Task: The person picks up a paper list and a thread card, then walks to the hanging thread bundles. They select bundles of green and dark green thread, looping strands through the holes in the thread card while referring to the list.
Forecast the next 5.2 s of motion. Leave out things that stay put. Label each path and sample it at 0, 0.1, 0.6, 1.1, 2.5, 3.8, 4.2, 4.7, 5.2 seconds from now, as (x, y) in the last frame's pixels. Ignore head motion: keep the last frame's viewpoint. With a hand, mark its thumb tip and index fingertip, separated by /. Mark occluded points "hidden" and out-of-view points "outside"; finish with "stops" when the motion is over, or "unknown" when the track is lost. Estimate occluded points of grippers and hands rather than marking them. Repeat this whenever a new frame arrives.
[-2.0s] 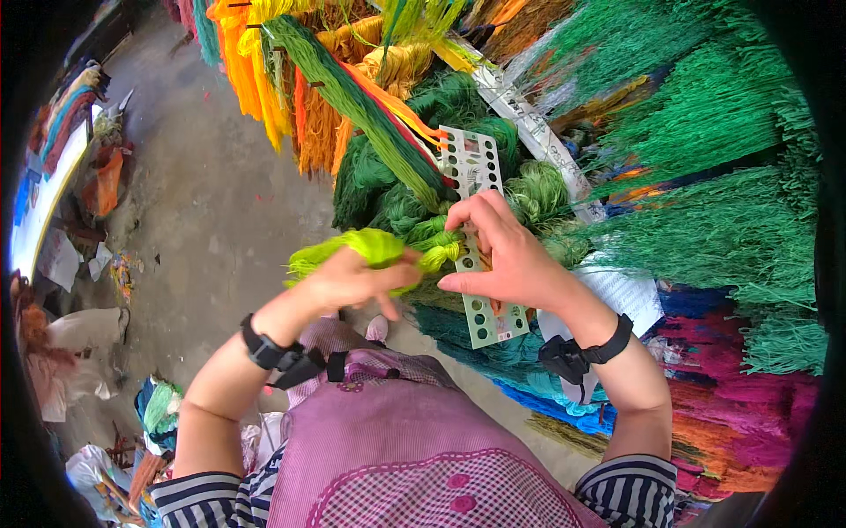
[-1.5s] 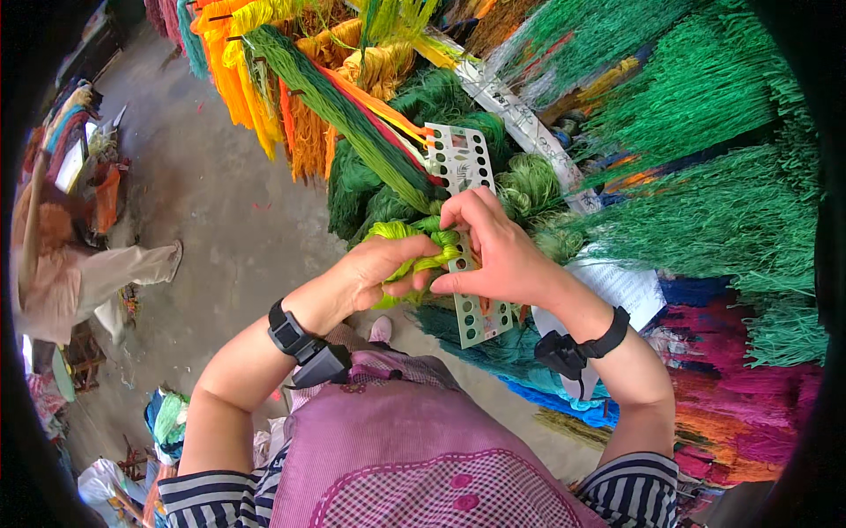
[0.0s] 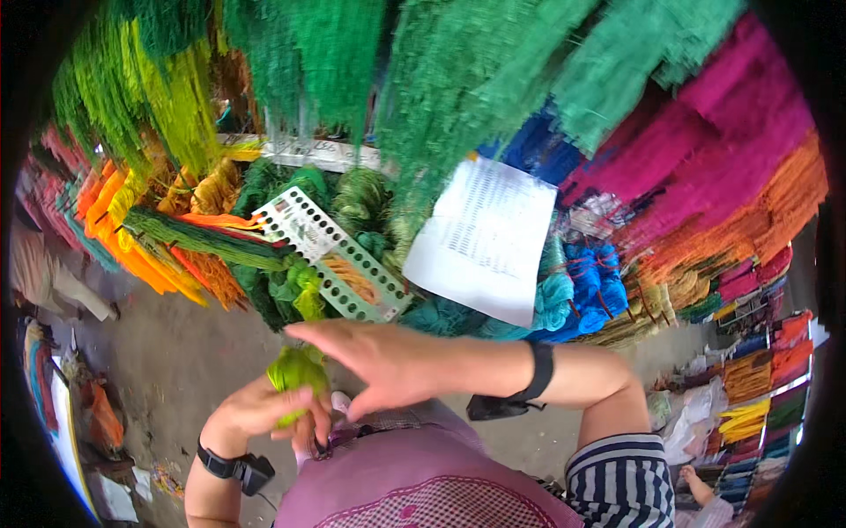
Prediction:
lime green thread bundle: (299, 378) (331, 411) (362, 439) (325, 434) (88, 325) hidden hidden hidden hidden
perforated thread card with threads: (330, 255) (330, 255) (330, 255) (330, 255) (330, 255) (204, 258) (202, 262) (264, 349) (475, 397)
left hand: (311, 381)/(321, 393) (335, 438)/(359, 450) (300, 408)/(292, 402) (338, 456)/(348, 462) (48, 329)/(56, 328) (110, 253)/(130, 225) (146, 206)/(162, 217) (210, 369)/(223, 379) (279, 397)/(280, 401)
right hand: (348, 405)/(302, 347) (339, 424)/(297, 362) (407, 460)/(408, 452) (346, 447)/(328, 422) (82, 347)/(42, 302) unknown

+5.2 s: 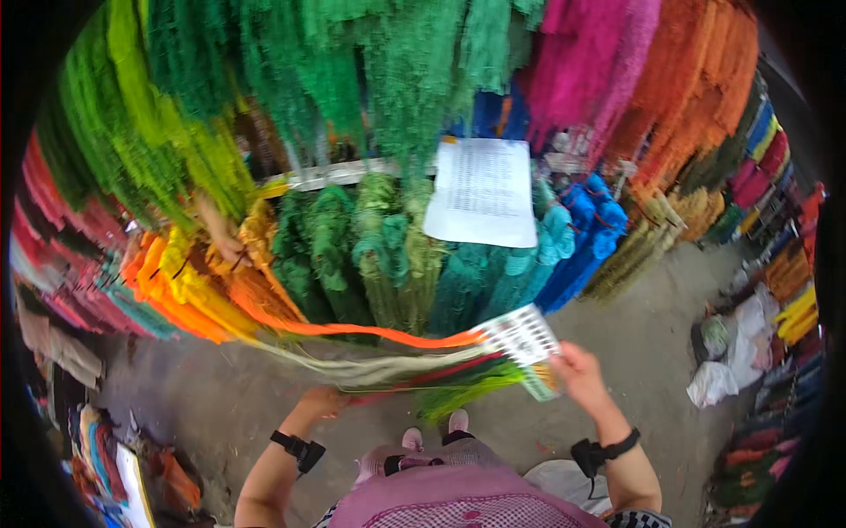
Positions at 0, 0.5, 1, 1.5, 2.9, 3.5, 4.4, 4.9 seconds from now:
perforated thread card with threads: (525, 348) (663, 364) (675, 392) (703, 355) (675, 187) (631, 153) (530, 100) (545, 54)
paper list with yellow tape corner: (482, 193) (490, 194) (690, 316) (708, 287) (650, 154) (605, 126) (560, 135) (610, 132)
left hand: (348, 392)/(349, 398) (478, 258)/(479, 235) (675, 362)/(683, 359) (680, 318)/(680, 317) (644, 150)/(642, 149) (605, 124)/(601, 125) (576, 139)/(572, 141) (630, 133)/(627, 143)
right hand: (551, 360)/(546, 352) (683, 373)/(681, 366) (706, 344)/(690, 349) (717, 320)/(714, 318) (662, 160)/(661, 161) (612, 122)/(610, 123) (529, 98)/(523, 97) (523, 59)/(524, 53)

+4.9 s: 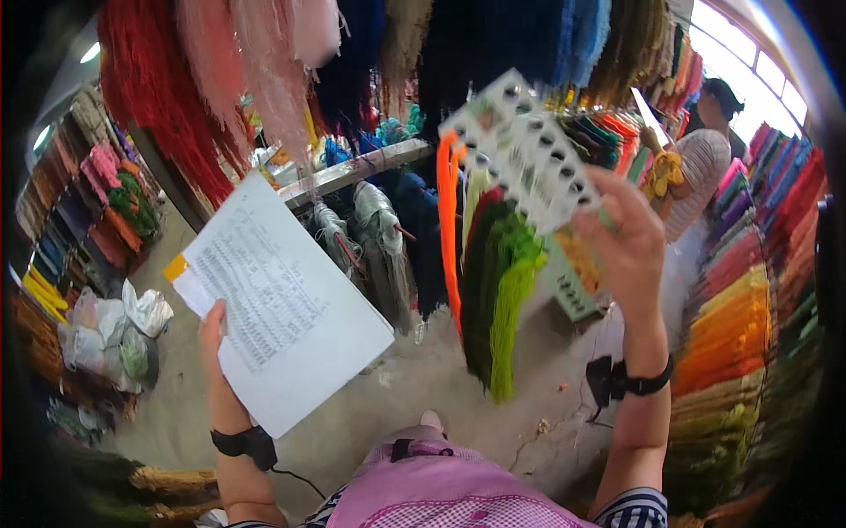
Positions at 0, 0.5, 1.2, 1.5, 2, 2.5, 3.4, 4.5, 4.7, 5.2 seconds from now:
perforated thread card with threads: (539, 185) (445, 198) stops
paper list with yellow tape corner: (278, 301) (292, 250) (289, 242) stops
dark green thread bundle: hidden hidden (522, 197) (529, 195) (520, 214) (464, 238) (414, 284) (377, 291) (381, 288) (403, 275)
left hand: (223, 306)/(241, 292) (226, 261)/(235, 255) (295, 300)/(294, 292) (377, 292)/(382, 284) (538, 221)/(527, 218) (437, 301)/(442, 311) (412, 309)/(403, 277) (394, 271)/(397, 256) (395, 269)/(397, 254) (392, 241)/(402, 232)
right hand: (579, 219)/(578, 183) (447, 189)/(435, 175) (529, 210)/(538, 192) (538, 207)/(546, 193) (541, 213)/(522, 181) (490, 208)/(481, 204) (427, 264)/(419, 281) (430, 282)/(424, 281) (432, 281)/(428, 279) (430, 253)/(422, 260)

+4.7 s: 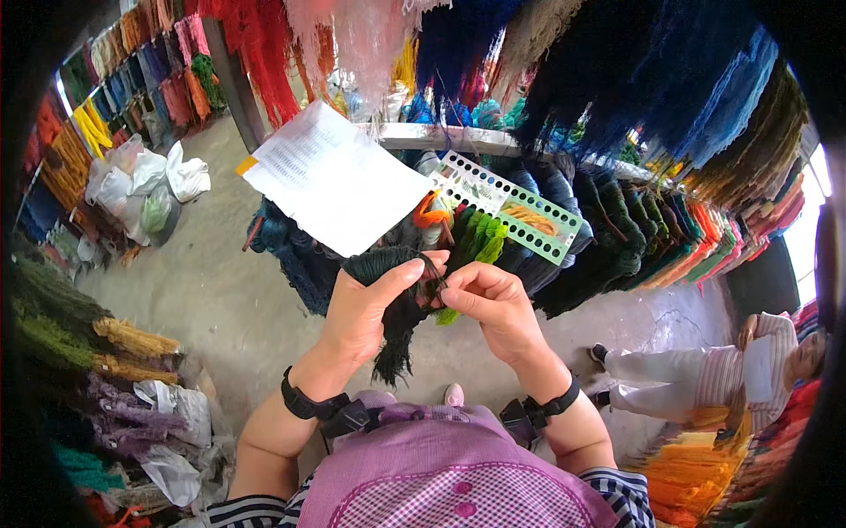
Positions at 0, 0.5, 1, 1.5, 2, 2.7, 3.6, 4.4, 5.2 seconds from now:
dark green thread bundle: (394, 277) (424, 274) (451, 230) (438, 210) (449, 200) (490, 209) (489, 241) (482, 350) (542, 382)
left hand: (416, 267)/(428, 250) (428, 235)/(446, 228) (483, 223)/(481, 212) (467, 214)/(472, 204) (483, 199)/(486, 189) (497, 191)/(500, 183) (508, 238)/(510, 219) (479, 322)/(501, 301) (567, 373)/(567, 354)
right hand: (450, 294)/(447, 290) (463, 264)/(453, 266) (495, 242)/(485, 236) (489, 219)/(477, 222) (494, 210)/(487, 219) (516, 208)/(502, 209) (518, 237)/(510, 242) (502, 344)/(488, 338) (581, 370)/(561, 355)

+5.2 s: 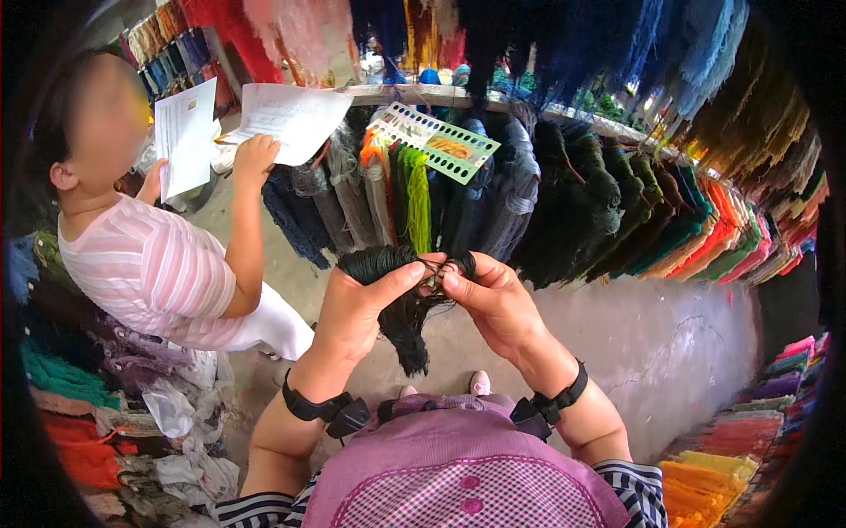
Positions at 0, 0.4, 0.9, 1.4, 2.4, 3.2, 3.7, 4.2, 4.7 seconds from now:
dark green thread bundle: (394, 275) (438, 275) (470, 275) (497, 296) (485, 276) (496, 288) (484, 281) (498, 300) (494, 287)
left hand: (419, 267)/(429, 252) (457, 257)/(472, 246) (499, 275)/(503, 261) (502, 257)/(524, 260) (512, 277)/(517, 261) (508, 262)/(518, 262) (511, 280)/(517, 268) (509, 267)/(521, 264) (517, 272)/(524, 274)
right hand: (447, 273)/(430, 257) (473, 280)/(465, 273) (523, 272)/(506, 268) (522, 292)/(517, 289) (524, 293)/(520, 289) (531, 281)/(518, 277) (519, 294)/(515, 275) (528, 288)/(518, 278) (544, 287)/(532, 282)

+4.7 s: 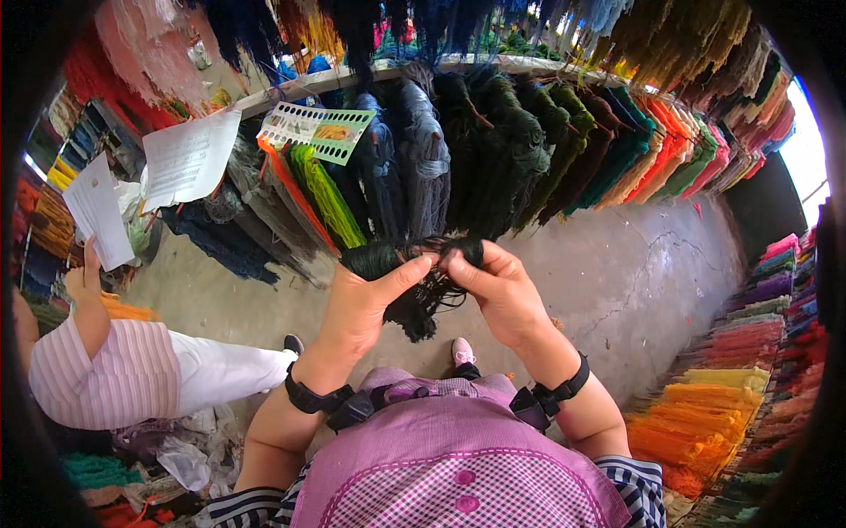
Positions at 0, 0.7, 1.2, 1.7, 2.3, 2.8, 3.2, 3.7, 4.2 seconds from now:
dark green thread bundle: (397, 273) (402, 276) (401, 266) (410, 279) (409, 283) (417, 291) (409, 285) (427, 287) (427, 277)
left hand: (414, 251)/(427, 250) (412, 259)/(418, 248) (433, 272)/(436, 252) (418, 248)/(440, 245) (413, 241)/(439, 250) (413, 248)/(443, 253) (413, 250)/(429, 250) (394, 223)/(450, 243) (424, 244)/(455, 246)
right hand: (454, 258)/(442, 255) (450, 270)/(437, 260) (459, 260)/(448, 248) (473, 241)/(458, 255) (470, 259)/(454, 250) (451, 280)/(446, 268) (468, 257)/(461, 250) (447, 293)/(434, 271) (463, 285)/(451, 270)

